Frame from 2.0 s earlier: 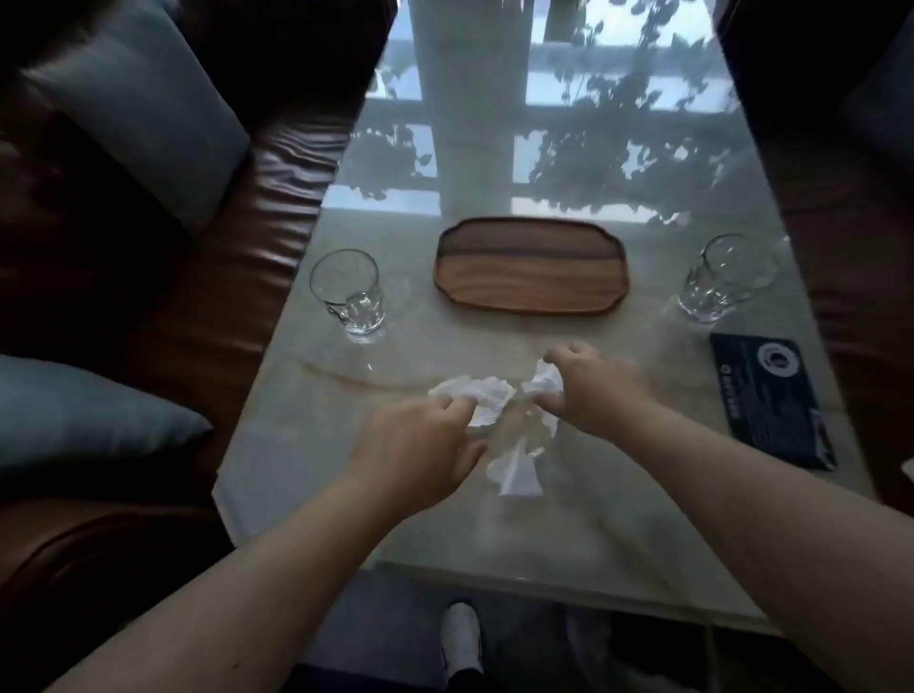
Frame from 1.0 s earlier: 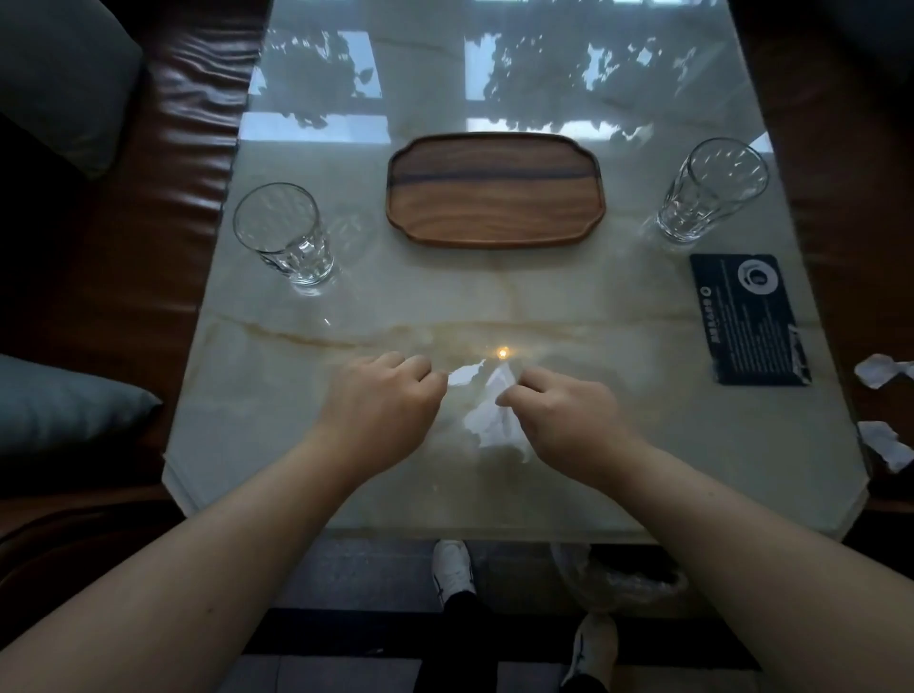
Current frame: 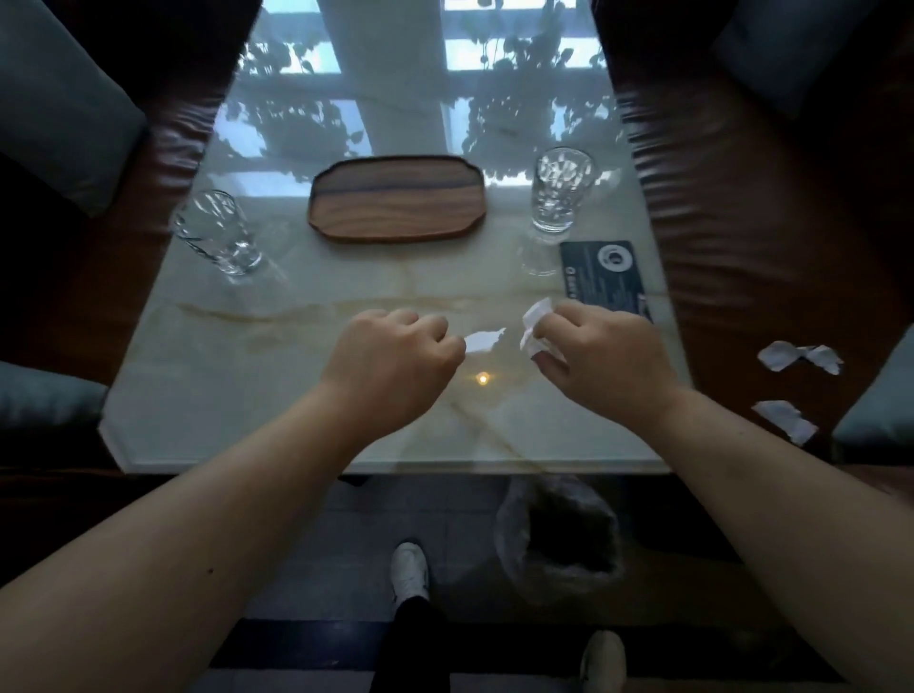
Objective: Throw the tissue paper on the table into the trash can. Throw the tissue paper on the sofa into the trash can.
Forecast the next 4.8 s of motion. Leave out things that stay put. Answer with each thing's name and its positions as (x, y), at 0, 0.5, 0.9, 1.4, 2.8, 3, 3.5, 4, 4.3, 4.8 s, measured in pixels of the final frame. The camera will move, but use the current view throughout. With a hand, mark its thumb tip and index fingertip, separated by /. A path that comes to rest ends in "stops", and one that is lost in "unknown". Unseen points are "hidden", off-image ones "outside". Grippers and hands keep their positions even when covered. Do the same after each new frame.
white tissue piece: (483, 340) (658, 505) (595, 545) (571, 534) hidden hidden hidden hidden hidden hidden
crumpled white tissue: (537, 326) (729, 506) (634, 549) (594, 537) hidden hidden hidden hidden hidden hidden
wide white tissue scrap: (785, 420) (785, 420) (785, 420) (785, 420) (785, 420) (785, 420) (778, 416) (831, 391) (838, 374) (805, 383)
long white tissue scrap: (780, 354) (780, 354) (780, 354) (780, 354) (780, 354) (780, 354) (780, 354) (780, 354) (785, 359) (766, 339)
small white tissue scrap: (824, 359) (824, 359) (824, 359) (824, 359) (824, 359) (824, 359) (824, 359) (824, 359) (815, 357) (800, 371)
left hand: (427, 359)/(421, 366) (623, 521)/(614, 536) (574, 564)/(569, 566) (565, 539)/(558, 532) (880, 436)/(852, 383) (852, 412)/(844, 361) (792, 375)/(787, 341) (782, 358)/(775, 343) (772, 361)/(771, 360) (762, 348)/(752, 355)
right hand: (537, 341)/(544, 332) (732, 519)/(730, 507) (631, 561)/(632, 550) (590, 554)/(595, 530) (906, 443)/(911, 380) (884, 413)/(878, 364) (789, 413)/(772, 388) (832, 381)/(842, 381) (841, 359)/(838, 358) (825, 371)/(818, 361)

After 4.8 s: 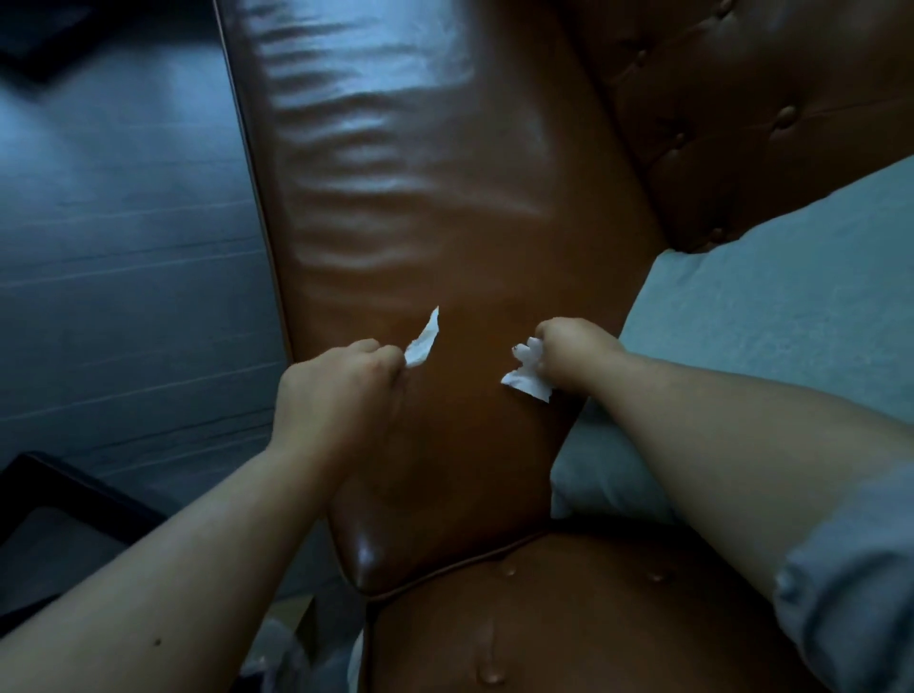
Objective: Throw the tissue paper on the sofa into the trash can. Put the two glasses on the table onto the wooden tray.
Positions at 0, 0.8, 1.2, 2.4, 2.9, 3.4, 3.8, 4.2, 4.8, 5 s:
wide white tissue scrap: (526, 380) outside outside hidden hidden hidden hidden hidden hidden hidden
long white tissue scrap: (423, 340) outside outside hidden hidden hidden hidden hidden hidden hidden
small white tissue scrap: (528, 353) outside outside hidden hidden hidden hidden hidden hidden hidden
left hand: (403, 366)/(391, 381) outside outside unknown
right hand: (545, 361)/(541, 341) outside outside unknown

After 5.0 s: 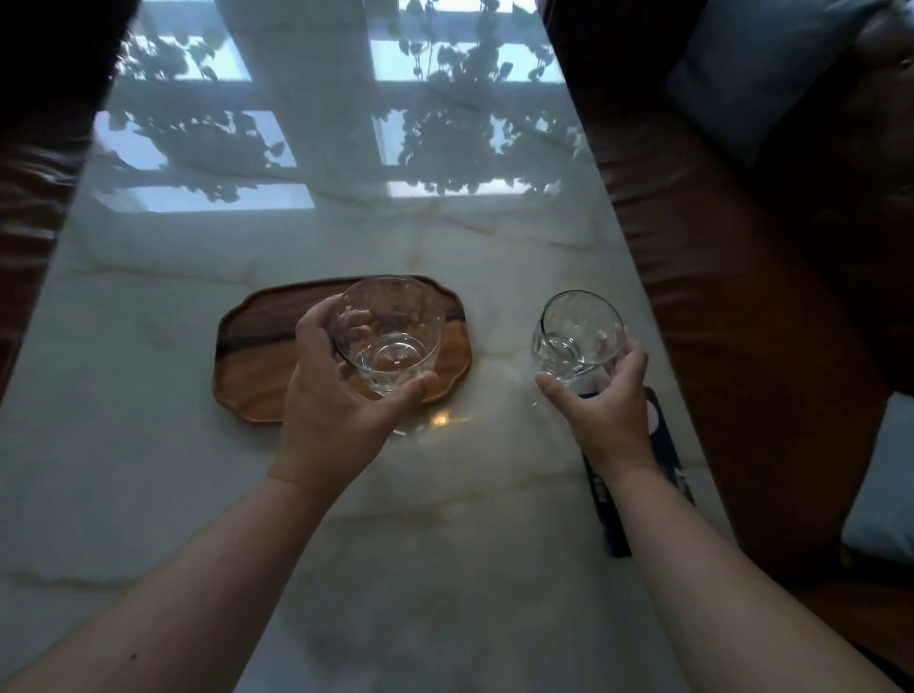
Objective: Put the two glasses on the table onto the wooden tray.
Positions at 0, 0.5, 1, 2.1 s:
clear drinking glass: (388, 336) (268, 318) (207, 320) (279, 326)
clear drinking glass: (577, 339) (502, 301) (390, 302) (412, 310)
left hand: (435, 380)/(352, 300) (311, 348)/(213, 285) (239, 349)/(140, 296) (308, 361)/(231, 300)
right hand: (537, 377)/(607, 330) (468, 333)/(526, 275) (353, 345)/(407, 275) (376, 347)/(425, 278)

